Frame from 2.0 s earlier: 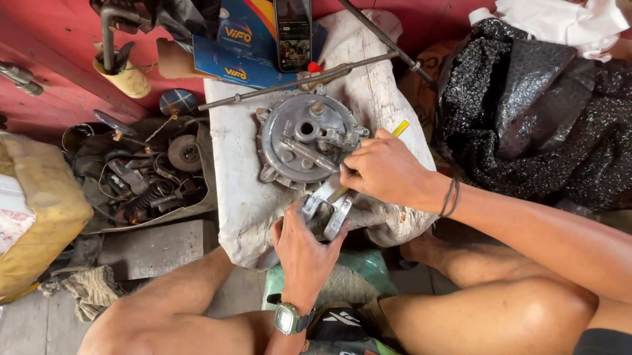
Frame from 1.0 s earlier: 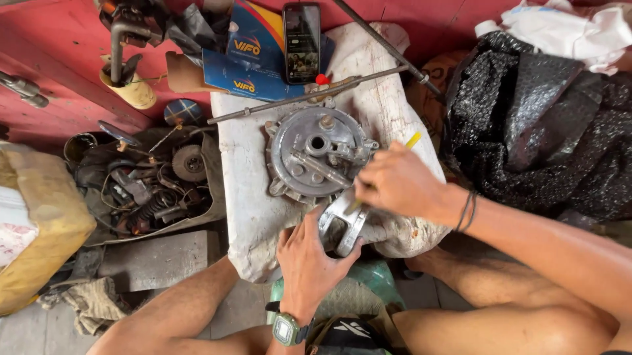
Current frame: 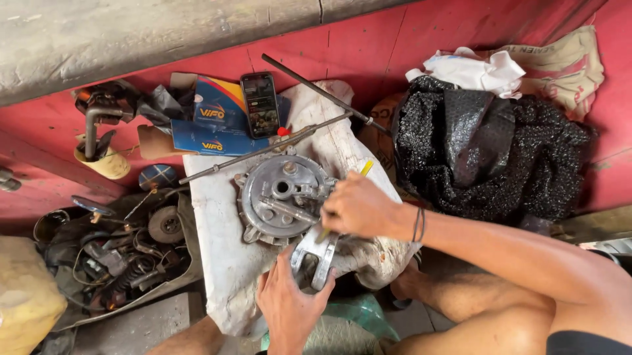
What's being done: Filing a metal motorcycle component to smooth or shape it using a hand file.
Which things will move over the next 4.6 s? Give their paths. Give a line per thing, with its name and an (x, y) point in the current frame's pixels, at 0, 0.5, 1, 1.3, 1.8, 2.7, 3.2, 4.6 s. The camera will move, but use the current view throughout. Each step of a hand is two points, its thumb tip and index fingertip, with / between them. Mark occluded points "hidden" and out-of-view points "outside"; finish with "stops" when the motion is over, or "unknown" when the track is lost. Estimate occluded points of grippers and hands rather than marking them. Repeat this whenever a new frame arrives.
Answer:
hand file with yellow handle: (345, 201) (340, 218) (337, 228) (336, 226) (339, 221) (350, 207) (353, 207) (349, 214)
left hand: (332, 270)/(294, 248) (328, 276)/(291, 253) (328, 277)/(290, 254) (327, 278)/(290, 254) (329, 278)/(293, 252) (332, 284)/(294, 257) (333, 282)/(294, 260) (336, 279)/(295, 257)
right hand: (319, 223)/(335, 223) (316, 238)/(333, 240) (312, 241)/(334, 248) (312, 244)/(330, 247) (312, 234)/(336, 237) (320, 218)/(352, 226) (326, 217)/(350, 223) (316, 228)/(337, 227)

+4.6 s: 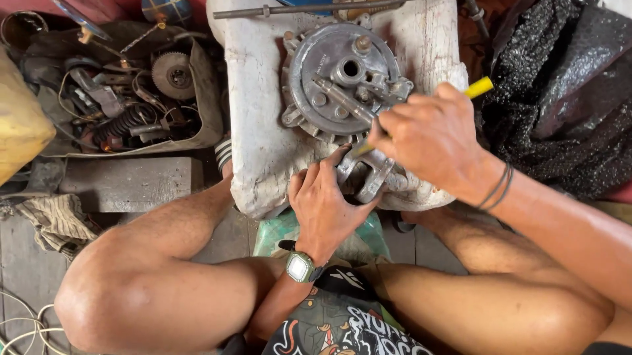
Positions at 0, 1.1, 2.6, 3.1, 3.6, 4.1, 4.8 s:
hand file with yellow handle: (421, 117) (423, 106) (439, 131) (435, 133) (432, 134) (423, 137) (417, 137)
left hand: (381, 186)/(344, 150) (381, 184)/(342, 147) (359, 182)/(342, 131) (363, 176)/(329, 133) (365, 177)/(328, 134) (358, 178)/(327, 133) (362, 172)/(324, 131)
right hand: (375, 123)/(397, 129) (376, 111)/(395, 124) (392, 128)/(402, 130) (392, 129)/(399, 131) (391, 134)/(400, 136) (385, 139)/(392, 132) (377, 134)/(379, 135)

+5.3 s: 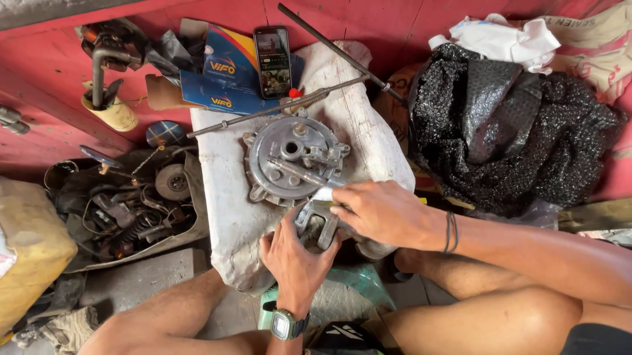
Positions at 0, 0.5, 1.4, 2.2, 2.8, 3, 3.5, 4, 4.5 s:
hand file with yellow handle: (368, 203) (369, 204) (372, 197) (364, 199) (370, 190) (367, 196) (369, 196) (373, 186) (361, 170)
right hand: (338, 211)/(343, 205) (339, 214)/(341, 207) (340, 200)/(343, 201) (335, 208)/(338, 201) (341, 198)/(346, 192) (333, 199)/(342, 200) (334, 197)/(347, 201) (336, 189)/(348, 192) (329, 201)/(346, 196)

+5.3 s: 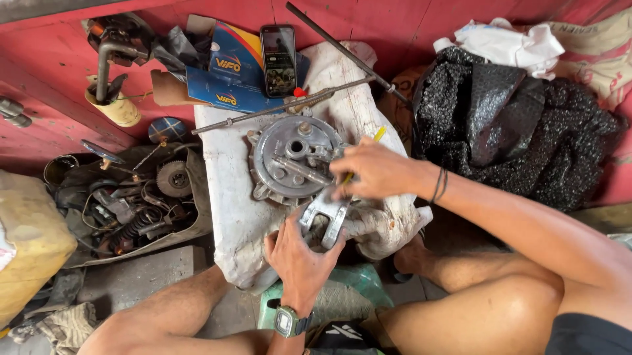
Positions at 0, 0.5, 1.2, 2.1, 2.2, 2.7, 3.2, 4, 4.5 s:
hand file with yellow handle: (359, 165) (352, 178) (356, 176) (361, 160) (361, 161) (361, 162) (361, 158) (355, 165) (357, 164)
right hand: (334, 200)/(351, 189) (332, 222)/(344, 203) (332, 222)/(348, 204) (335, 193)/(358, 186) (332, 191)/(353, 189) (333, 187)/(343, 185) (330, 178)/(343, 178) (325, 179)/(341, 181) (318, 186)/(338, 182)

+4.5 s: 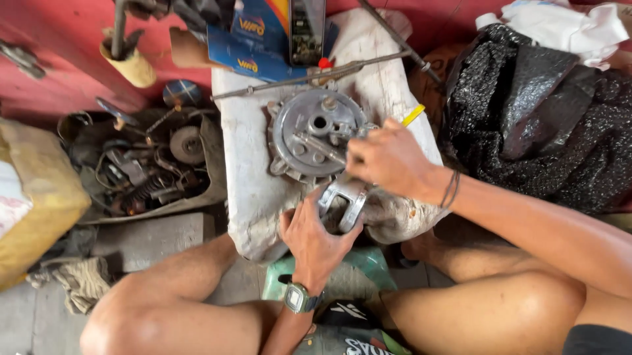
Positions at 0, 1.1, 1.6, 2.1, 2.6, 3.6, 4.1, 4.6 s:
hand file with yellow handle: (380, 145) (387, 163) (497, 96) (550, 97) (390, 166) (387, 151) stops
left hand: (361, 214)/(326, 186) (364, 218)/(330, 194) (360, 219)/(340, 183) (364, 216)/(332, 179) (367, 213)/(334, 179) (363, 216)/(330, 188) stops
right hand: (337, 165)/(358, 162) (343, 176)/(365, 179) (451, 81)/(460, 105) (513, 94)/(528, 84) (396, 144)/(399, 141) (356, 184)/(368, 175) (354, 168)/(372, 165) (352, 167)/(371, 164)

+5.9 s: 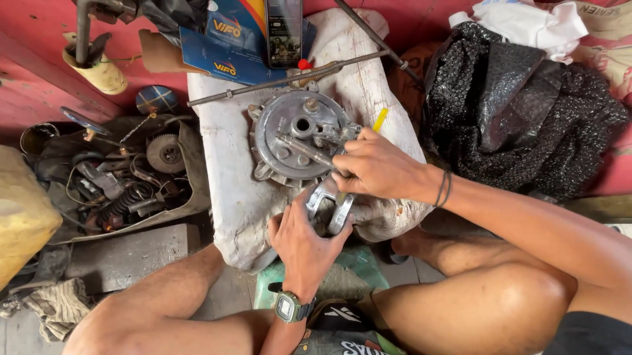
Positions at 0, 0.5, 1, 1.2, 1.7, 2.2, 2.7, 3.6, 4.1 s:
hand file with yellow handle: (360, 155) (361, 154) (358, 156) (364, 144) (366, 142) (366, 141) (362, 142) (358, 157) (358, 154)
right hand: (332, 178)/(352, 179) (329, 173)/(354, 177) (325, 177)/(350, 178) (331, 169)/(352, 168) (340, 160)/(357, 164) (341, 160)/(353, 159) (335, 165)/(354, 163) (336, 175)/(347, 179) (330, 179)/(345, 180)

